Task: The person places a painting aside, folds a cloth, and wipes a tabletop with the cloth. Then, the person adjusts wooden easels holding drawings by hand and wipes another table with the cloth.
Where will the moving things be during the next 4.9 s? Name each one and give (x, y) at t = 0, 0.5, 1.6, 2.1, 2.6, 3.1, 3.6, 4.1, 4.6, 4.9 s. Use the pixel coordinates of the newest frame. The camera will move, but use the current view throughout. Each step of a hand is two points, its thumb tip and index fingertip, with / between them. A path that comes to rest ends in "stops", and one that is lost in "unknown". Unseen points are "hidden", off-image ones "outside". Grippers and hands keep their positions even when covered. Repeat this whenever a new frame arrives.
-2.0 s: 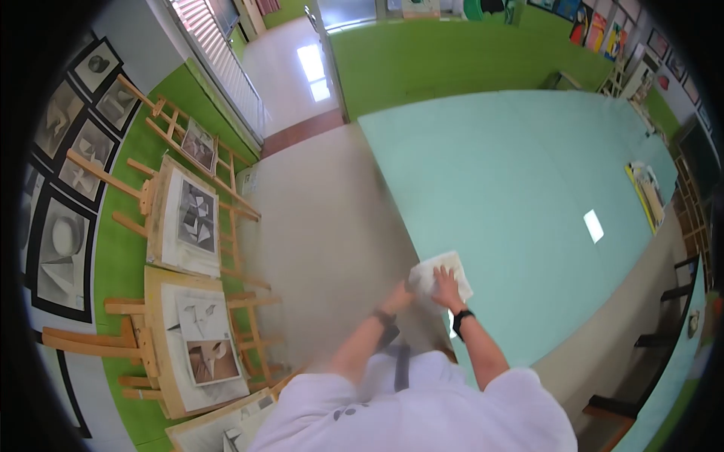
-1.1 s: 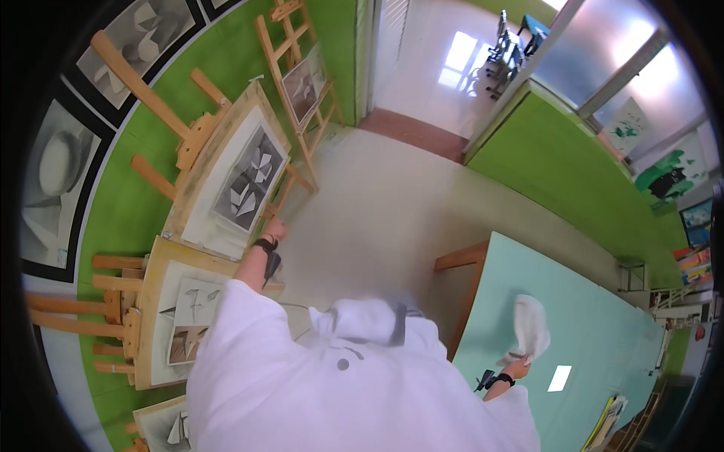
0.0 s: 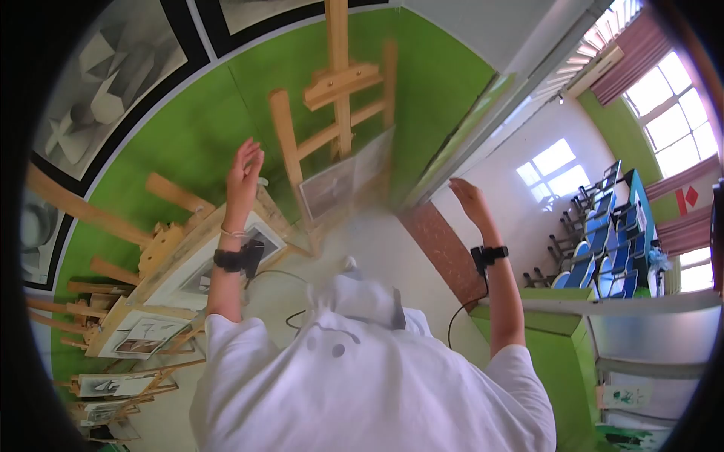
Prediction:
wooden easel with small print and no board: (345, 172) (346, 167) (352, 174) (360, 168) (363, 158) (365, 164) (360, 167) stops
left hand: (258, 154)/(253, 141) (286, 129)/(280, 131) (290, 123)/(280, 123) (299, 107)/(292, 105) (304, 94)/(299, 92) (309, 101)/(301, 100) (314, 236)/(297, 228) (200, 357)/(189, 358) (107, 290)/(94, 292) (104, 267)/(104, 262)
right hand: (453, 189)/(453, 183) (393, 89)/(393, 80) (403, 93)/(403, 92) (414, 92)/(414, 90) (419, 92)/(421, 90) (423, 98)/(422, 93) (430, 108)/(438, 97) (302, 184)/(295, 161) (183, 173)/(185, 159) (157, 191)/(163, 187)

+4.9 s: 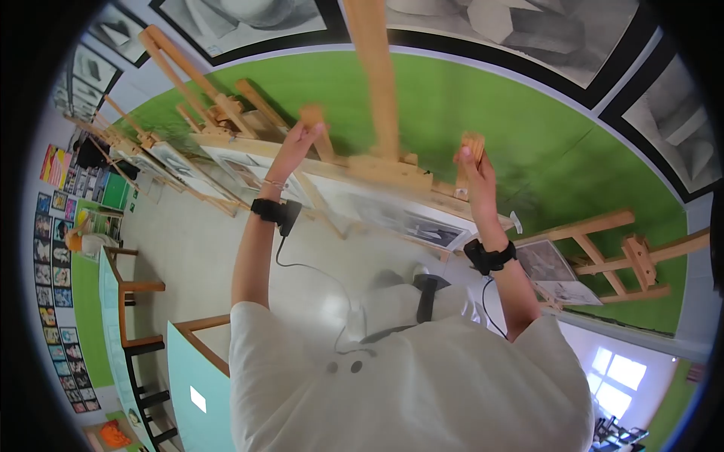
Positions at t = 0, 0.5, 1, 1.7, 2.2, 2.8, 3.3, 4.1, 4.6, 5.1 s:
wooden easel with dark geometric drawing: (396, 209) (399, 205) (402, 202) (407, 198) (402, 199) (391, 198) (424, 211) (446, 211) (444, 212) (433, 208)
left hand: (318, 127)/(320, 119) (321, 123)/(331, 125) (325, 138)/(331, 139) (329, 127)/(336, 129) (321, 118)/(328, 119) (322, 110)/(329, 113) (379, 113)/(383, 118) (412, 108)/(417, 114) (389, 107)/(399, 104) (286, 187)/(291, 174)
right hand: (464, 150)/(462, 145) (475, 138)/(470, 143) (481, 129)/(474, 135) (485, 128)/(479, 133) (472, 123)/(469, 127) (472, 142)/(469, 147) (524, 183)/(518, 182) (554, 175)/(542, 176) (556, 186)/(560, 178) (500, 167)/(534, 152)

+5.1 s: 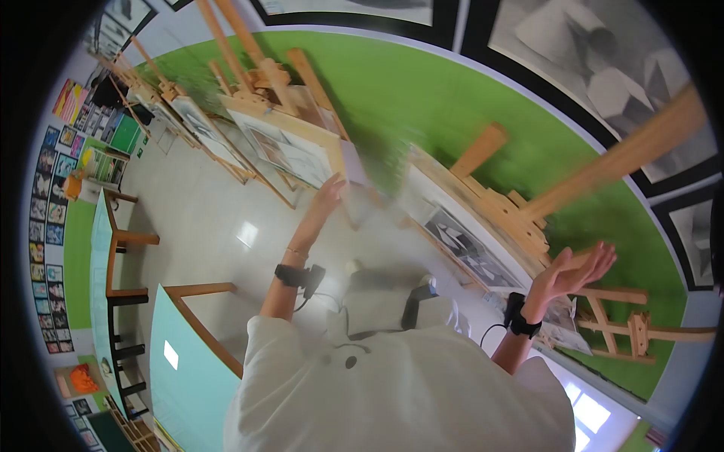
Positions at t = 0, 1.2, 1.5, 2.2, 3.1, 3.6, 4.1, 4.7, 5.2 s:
wooden easel with brown and white print: (285, 147) (285, 147) (287, 142) (285, 145) (292, 145) (308, 143) (313, 142) (324, 150) (315, 152)
left hand: (335, 191)/(339, 174) (194, 96)/(191, 95) (221, 67)/(218, 60) (224, 65)/(228, 61) (235, 63)/(236, 61) (259, 56)/(257, 57) (266, 51)/(262, 52) (258, 76)/(261, 66) (217, 102)/(220, 99)
right hand: (575, 249)/(606, 244) (283, 104)/(321, 78) (265, 83)/(303, 58) (270, 73)/(298, 61) (289, 83)/(311, 75) (325, 78)/(345, 72) (331, 71)/(355, 68) (313, 93)/(349, 88) (289, 157)/(293, 168)

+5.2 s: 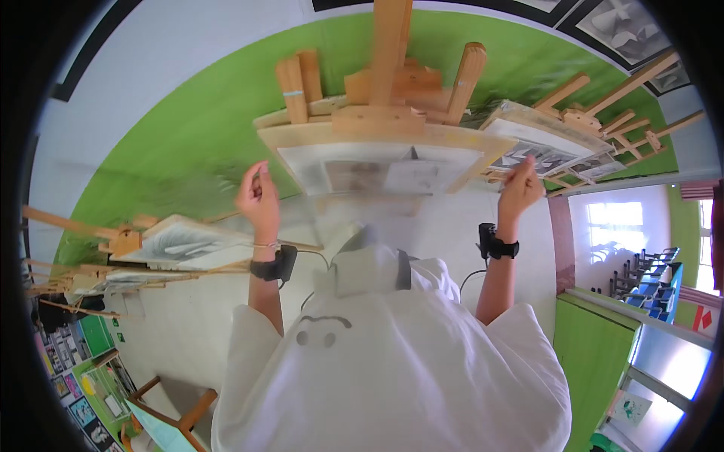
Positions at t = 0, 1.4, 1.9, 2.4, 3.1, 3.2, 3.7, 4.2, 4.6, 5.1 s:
left hand: (268, 173)/(263, 167) (160, 449)/(167, 450) (108, 372)/(116, 364) (101, 250)/(103, 245) (103, 243)/(106, 241) (103, 240)/(106, 238) (106, 223)/(109, 220) (112, 222)/(113, 218) (112, 225)/(112, 222) (119, 220)/(117, 218)
right hand: (522, 158)/(517, 168) outside (117, 249)/(124, 243) (130, 233)/(139, 224) (143, 222)/(156, 225) (144, 220)/(156, 223) (156, 199)/(169, 201) (165, 194)/(179, 195) (168, 191)/(178, 193) (171, 186)/(180, 189)

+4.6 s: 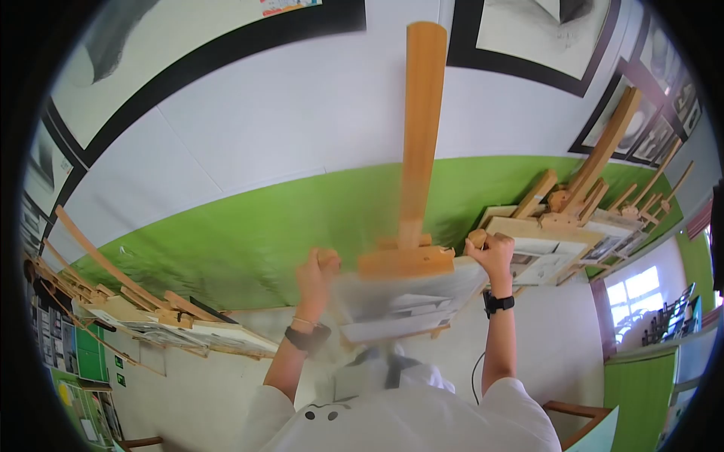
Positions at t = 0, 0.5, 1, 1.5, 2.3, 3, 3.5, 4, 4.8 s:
wooden easel with orange clamp and shaded sketch: (405, 299) (412, 297) (408, 309) (401, 317) (416, 311) (406, 313) (414, 305) stops
wooden easel with still-life print on white paper: (226, 337) (226, 337) (226, 337) (226, 337) (226, 337) (226, 337) (226, 337) (226, 337) (204, 335)
left hand: (334, 257)/(327, 254) (344, 256)/(330, 252) (338, 273)/(329, 272) (323, 306)/(318, 289) (348, 269)/(349, 272) (304, 325)/(306, 316) outside (239, 414)/(241, 413) (134, 291)/(130, 282)
right hand: (467, 241)/(483, 245) (474, 237)/(490, 242) (469, 248)/(485, 250) (468, 256)/(483, 262) (481, 264)/(495, 261) (483, 276)/(502, 262) (428, 423)/(430, 417) (287, 375)/(287, 371) (172, 305)/(179, 294)

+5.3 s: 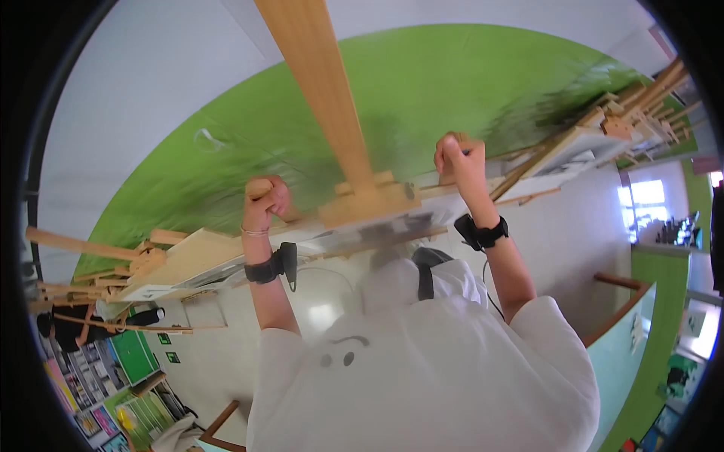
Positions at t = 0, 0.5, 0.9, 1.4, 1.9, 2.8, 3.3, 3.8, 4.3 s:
wooden easel with still-life print on white paper: (373, 224) (391, 219) (408, 215) (422, 204) (419, 200) (402, 207) stops
left hand: (278, 189)/(279, 195) (302, 174)/(300, 178) (338, 159)/(335, 169) (363, 144)/(359, 152) (357, 158)/(345, 136) (251, 362)/(276, 372) (204, 399)/(222, 402) (144, 337)/(134, 336) (131, 265)/(131, 273)
right hand: (444, 135)/(444, 160) (475, 121)/(472, 153) (505, 114)/(501, 142) (522, 112)/(518, 139) (523, 117)/(510, 116) (335, 322)/(353, 322) (230, 354)/(239, 353) (148, 260)/(148, 237) (160, 246)/(170, 231)

